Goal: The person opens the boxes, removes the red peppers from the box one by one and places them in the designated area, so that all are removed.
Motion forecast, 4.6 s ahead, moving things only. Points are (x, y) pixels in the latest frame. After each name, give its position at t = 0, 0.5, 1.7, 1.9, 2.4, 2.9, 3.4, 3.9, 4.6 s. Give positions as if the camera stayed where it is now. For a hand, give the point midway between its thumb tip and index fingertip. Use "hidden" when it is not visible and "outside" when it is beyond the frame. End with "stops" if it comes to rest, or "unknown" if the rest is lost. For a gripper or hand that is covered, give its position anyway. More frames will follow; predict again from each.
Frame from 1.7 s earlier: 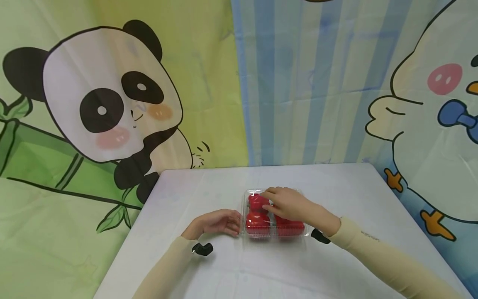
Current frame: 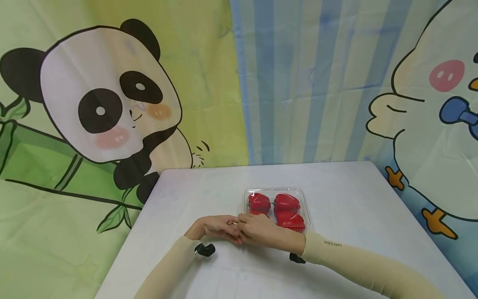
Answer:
left hand: (241, 234) (241, 236) (241, 237) (241, 238) (243, 235) (240, 218) (243, 216) (244, 209) (245, 204)
right hand: (238, 235) (239, 235) (238, 236) (238, 235) (236, 237) (243, 236) (253, 233) (270, 221) (301, 207)

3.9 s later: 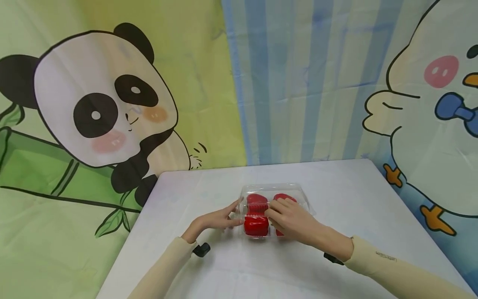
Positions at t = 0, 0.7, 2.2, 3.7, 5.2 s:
right hand: (267, 222) (297, 207) (299, 161) (295, 176) (296, 180)

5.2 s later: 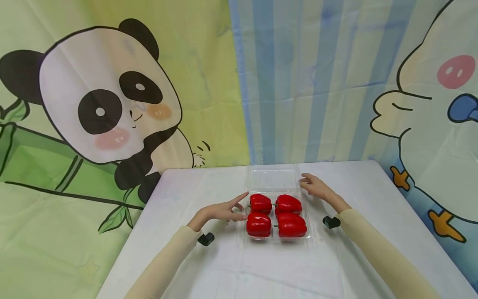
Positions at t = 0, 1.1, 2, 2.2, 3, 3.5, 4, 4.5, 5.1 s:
right hand: (300, 180) (299, 179) (296, 180) (294, 181) (285, 182) (278, 185) (270, 191) (264, 200) (260, 209)

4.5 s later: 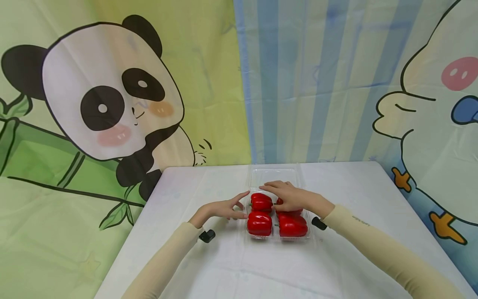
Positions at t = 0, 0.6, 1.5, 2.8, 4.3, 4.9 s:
right hand: (265, 199) (262, 208) stops

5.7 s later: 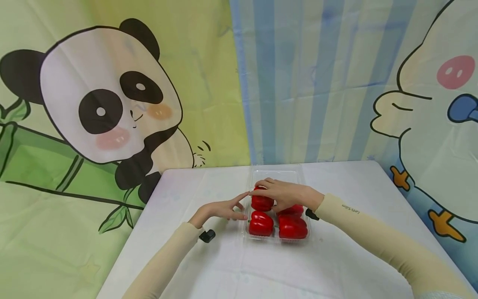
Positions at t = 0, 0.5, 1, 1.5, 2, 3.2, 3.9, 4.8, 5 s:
red bell pepper: (262, 199) (264, 197) (266, 196) (273, 192) (284, 187) (311, 181) (319, 183) (318, 189) (318, 189)
right hand: (259, 205) (260, 203) (263, 200) (269, 197) (281, 191) (309, 183) (316, 184) (314, 189) (314, 190)

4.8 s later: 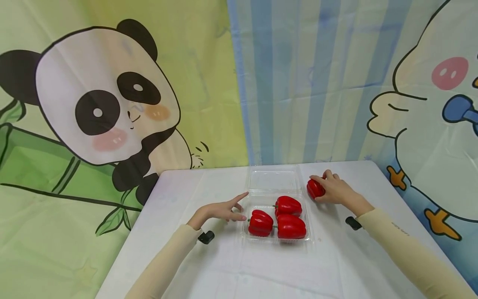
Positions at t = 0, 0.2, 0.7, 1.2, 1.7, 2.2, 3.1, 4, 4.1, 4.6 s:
right hand: (313, 189) (312, 190) (314, 189) (314, 190) (313, 190) (313, 190) (310, 189) (304, 189) (302, 190) (298, 192)

